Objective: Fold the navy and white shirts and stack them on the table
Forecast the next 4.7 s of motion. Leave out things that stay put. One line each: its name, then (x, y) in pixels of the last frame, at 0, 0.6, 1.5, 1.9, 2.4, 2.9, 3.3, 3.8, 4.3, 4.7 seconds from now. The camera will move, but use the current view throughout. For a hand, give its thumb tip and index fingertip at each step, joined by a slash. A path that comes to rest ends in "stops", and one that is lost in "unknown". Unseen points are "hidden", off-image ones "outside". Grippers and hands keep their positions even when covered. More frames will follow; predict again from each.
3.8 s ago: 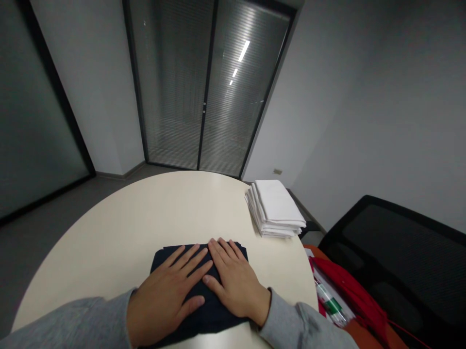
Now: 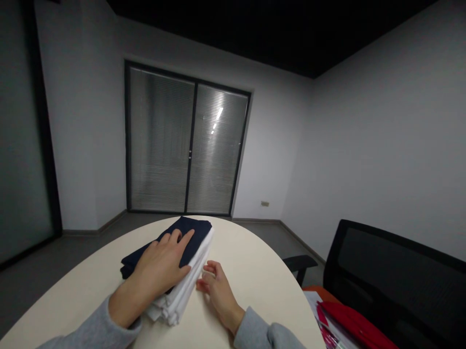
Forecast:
navy polo shirt: (171, 248) (180, 227) (238, 275) (199, 240) (170, 207) (181, 244) (183, 252) (170, 254) (156, 250) (144, 241)
stack of folded white shirts: (177, 283) (177, 283) (177, 283) (177, 283) (177, 283) (177, 283) (177, 283) (155, 288) (142, 282) (150, 268)
left hand: (184, 261)/(192, 232) (174, 227)/(179, 211) (198, 272)/(197, 246) (170, 209)/(178, 217) (167, 230)/(185, 212) (203, 273)/(205, 254) (186, 252)/(180, 240) (170, 241)/(169, 239) (168, 240)/(161, 223) (153, 243)/(161, 234)
right hand: (201, 273)/(205, 264) (206, 272)/(210, 259) (252, 261)/(246, 257) (216, 224)/(211, 221) (192, 210)/(191, 211) unknown

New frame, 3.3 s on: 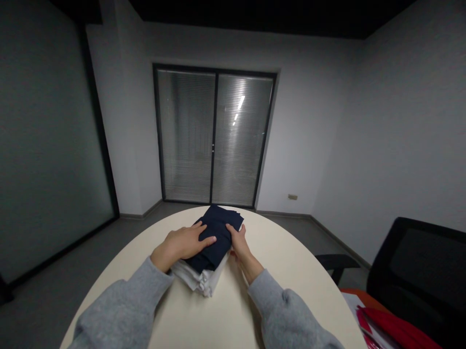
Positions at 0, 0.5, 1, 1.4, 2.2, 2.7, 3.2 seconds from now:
navy polo shirt: (212, 238) (200, 238) (189, 233) (179, 225) (245, 295) (247, 296) (238, 283)
stack of folded white shirts: (204, 267) (191, 264) (181, 257) (187, 247) stops
left hand: (215, 238)/(209, 227) (201, 226)/(199, 225) (199, 225)/(192, 210) (187, 227)/(192, 220) (240, 285)/(244, 261) (241, 261)/(246, 263) (241, 243)/(240, 231)
right hand: (228, 225)/(237, 220) (222, 223)/(224, 220) (210, 228)/(208, 227) (216, 239)/(222, 231) (273, 282)/(274, 277) (290, 277)/(283, 265) (267, 304)/(260, 285)

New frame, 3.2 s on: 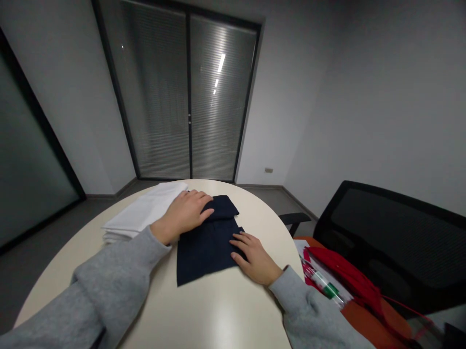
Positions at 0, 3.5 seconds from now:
navy polo shirt: (209, 240) (202, 232)
left hand: (211, 207)/(212, 197) (176, 223)/(187, 211)
right hand: (234, 253)/(230, 240) (208, 278)/(203, 257)

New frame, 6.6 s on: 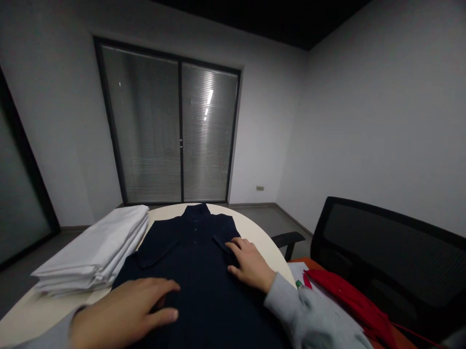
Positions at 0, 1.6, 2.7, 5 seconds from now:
navy polo shirt: (197, 283) (197, 266) (194, 273) (193, 276)
left hand: (179, 306)/(184, 288) (223, 213)/(219, 211) (238, 232)/(238, 227) (162, 231)/(168, 225)
right hand: (232, 271)/(226, 247) (222, 237)/(221, 228) (247, 284)/(246, 263) unknown

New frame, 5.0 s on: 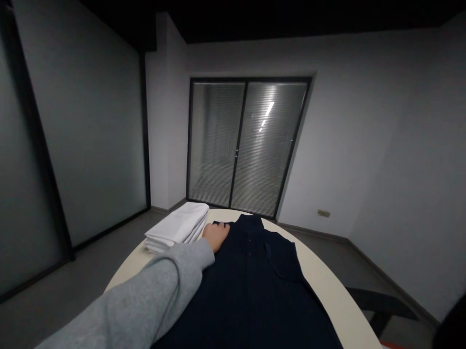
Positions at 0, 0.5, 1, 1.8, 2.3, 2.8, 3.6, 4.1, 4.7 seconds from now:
navy polo shirt: (244, 291) (248, 293) (248, 281) (249, 271) (251, 275) (250, 273) (240, 291) (239, 291) (242, 287)
left hand: (221, 233)/(225, 228) (246, 238)/(244, 227) (242, 224)/(241, 217) (238, 220)/(241, 226) (248, 226)/(247, 221) (249, 227)/(250, 223) (204, 219)/(205, 211) (225, 214)/(227, 210) (218, 224)/(222, 225)

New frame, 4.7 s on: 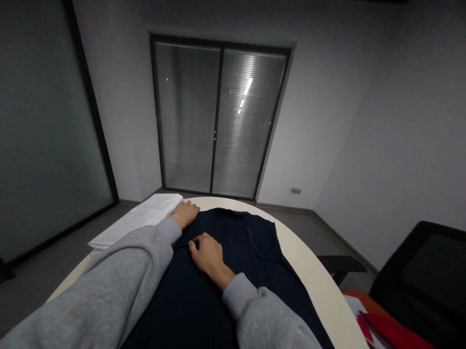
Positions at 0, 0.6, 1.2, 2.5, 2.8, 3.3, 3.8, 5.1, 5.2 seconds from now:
navy polo shirt: (222, 279) (231, 268) (229, 267) (228, 270) (230, 278) (221, 286) (228, 299) (230, 273) (229, 274)
left hand: (193, 215)/(198, 215) (196, 215)/(197, 216) (197, 220)/(200, 219) (204, 215)/(203, 212) (202, 273)/(204, 263) unknown
right hand: (191, 243)/(193, 244) (197, 246)/(198, 246) (196, 245)/(199, 241) (192, 244)/(200, 232) (195, 246)/(197, 234) (177, 258)/(181, 237) (190, 269)/(193, 247) (184, 216)/(187, 217) (184, 216)/(188, 216)

